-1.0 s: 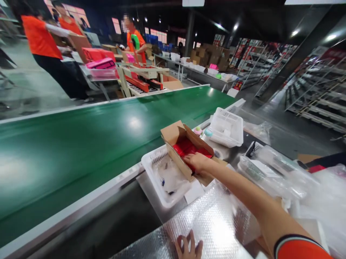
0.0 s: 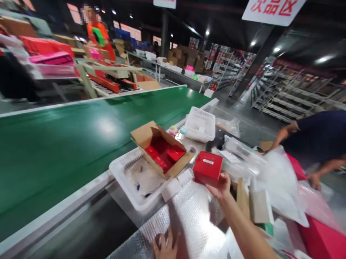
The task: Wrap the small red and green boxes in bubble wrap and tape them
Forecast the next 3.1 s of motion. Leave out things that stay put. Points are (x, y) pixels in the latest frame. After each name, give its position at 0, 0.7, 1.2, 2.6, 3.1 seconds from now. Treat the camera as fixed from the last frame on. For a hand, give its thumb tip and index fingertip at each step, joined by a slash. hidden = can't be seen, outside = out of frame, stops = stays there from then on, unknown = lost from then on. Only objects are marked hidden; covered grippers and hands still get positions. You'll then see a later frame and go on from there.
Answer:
bubble wrap sheet: (181, 227) (171, 244) (166, 246) (168, 240) (175, 243)
small red box: hidden (236, 245) (229, 233) (182, 219) (186, 217)
left hand: (176, 251)/(179, 233) outside/(175, 236) outside/(176, 233) outside/(170, 234) outside/(167, 237)

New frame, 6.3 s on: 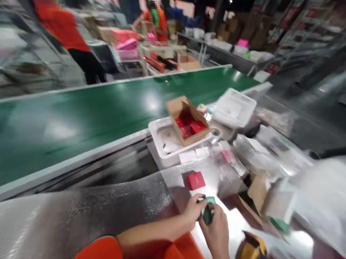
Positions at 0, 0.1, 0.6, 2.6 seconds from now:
bubble wrap sheet: (157, 196) (157, 196) (157, 196) (166, 189)
small red box: (196, 180) (196, 180) (188, 184) (190, 182)
small green box: (208, 209) (206, 211) (196, 181) (201, 183)
left hand: (210, 206)/(207, 200) (207, 202)/(204, 198) (187, 187)/(186, 182) (195, 183)/(190, 186)
right hand: (204, 215)/(208, 210) (203, 216)/(207, 209) (194, 185)/(198, 178) (190, 193)/(186, 190)

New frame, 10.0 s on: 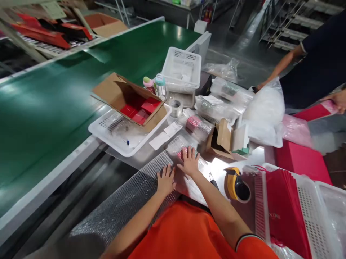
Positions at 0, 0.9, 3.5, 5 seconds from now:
yellow tape dispenser: (236, 186) (236, 186) (236, 186) (193, 176)
bubble wrap sheet: (157, 173) (162, 166) (173, 164) (166, 167)
small red box: (184, 153) (185, 155) (174, 160) (174, 164)
black utility knife: (214, 184) (171, 167) (223, 197) (223, 197)
left hand: (174, 182)/(174, 168) (160, 174)/(159, 160) (169, 154)/(169, 156) (174, 173)/(177, 170)
right hand: (181, 163)/(185, 148) (173, 170)/(173, 168) (174, 170)/(176, 162) (198, 180)/(196, 188)

